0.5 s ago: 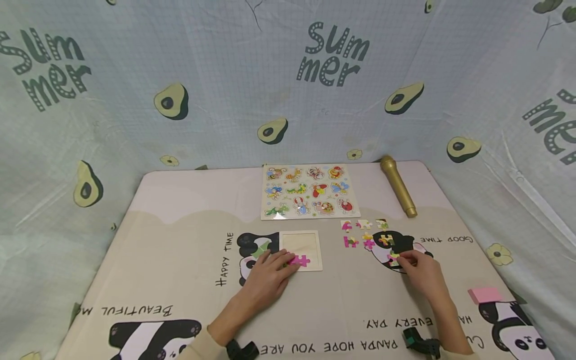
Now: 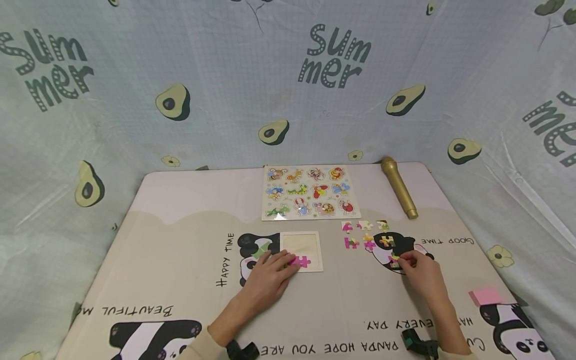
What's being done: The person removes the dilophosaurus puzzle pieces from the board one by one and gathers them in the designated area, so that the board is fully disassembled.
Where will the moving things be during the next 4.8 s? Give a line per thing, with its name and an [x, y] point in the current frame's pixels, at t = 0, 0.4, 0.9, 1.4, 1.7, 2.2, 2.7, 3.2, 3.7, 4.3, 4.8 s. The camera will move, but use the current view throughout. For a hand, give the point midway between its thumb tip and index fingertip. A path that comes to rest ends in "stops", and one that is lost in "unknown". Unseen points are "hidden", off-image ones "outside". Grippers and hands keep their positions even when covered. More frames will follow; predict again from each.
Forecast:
right hand: [397, 261] [394, 262] [388, 250] [360, 235] [340, 234] [308, 245] [297, 259] stops

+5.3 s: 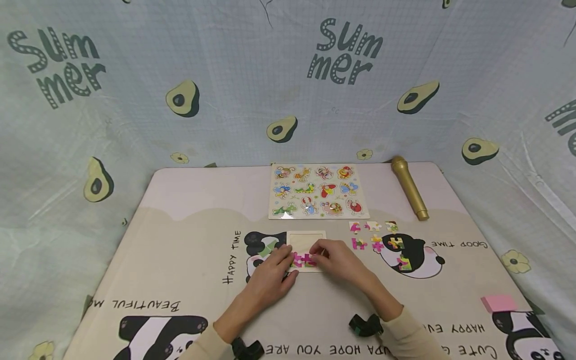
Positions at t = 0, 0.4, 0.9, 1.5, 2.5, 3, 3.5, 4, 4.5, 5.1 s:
mostly pink puzzle piece: [308, 259] [321, 254] [346, 251] [372, 252] [382, 262] stops
right hand: [307, 257] [320, 252] [347, 248] [373, 249] [380, 262] [379, 265] [376, 253] [356, 238] [324, 238] [296, 257]

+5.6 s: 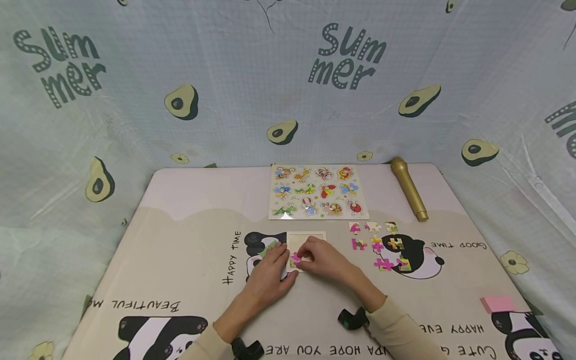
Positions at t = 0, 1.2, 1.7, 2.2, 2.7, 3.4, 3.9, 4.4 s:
pink puzzle piece with green corner: [295, 260] [300, 258] [322, 251] [343, 247] [358, 253] [362, 261] stops
right hand: [294, 262] [300, 256] [322, 248] [344, 246] [358, 250] [361, 259] [359, 265] unknown

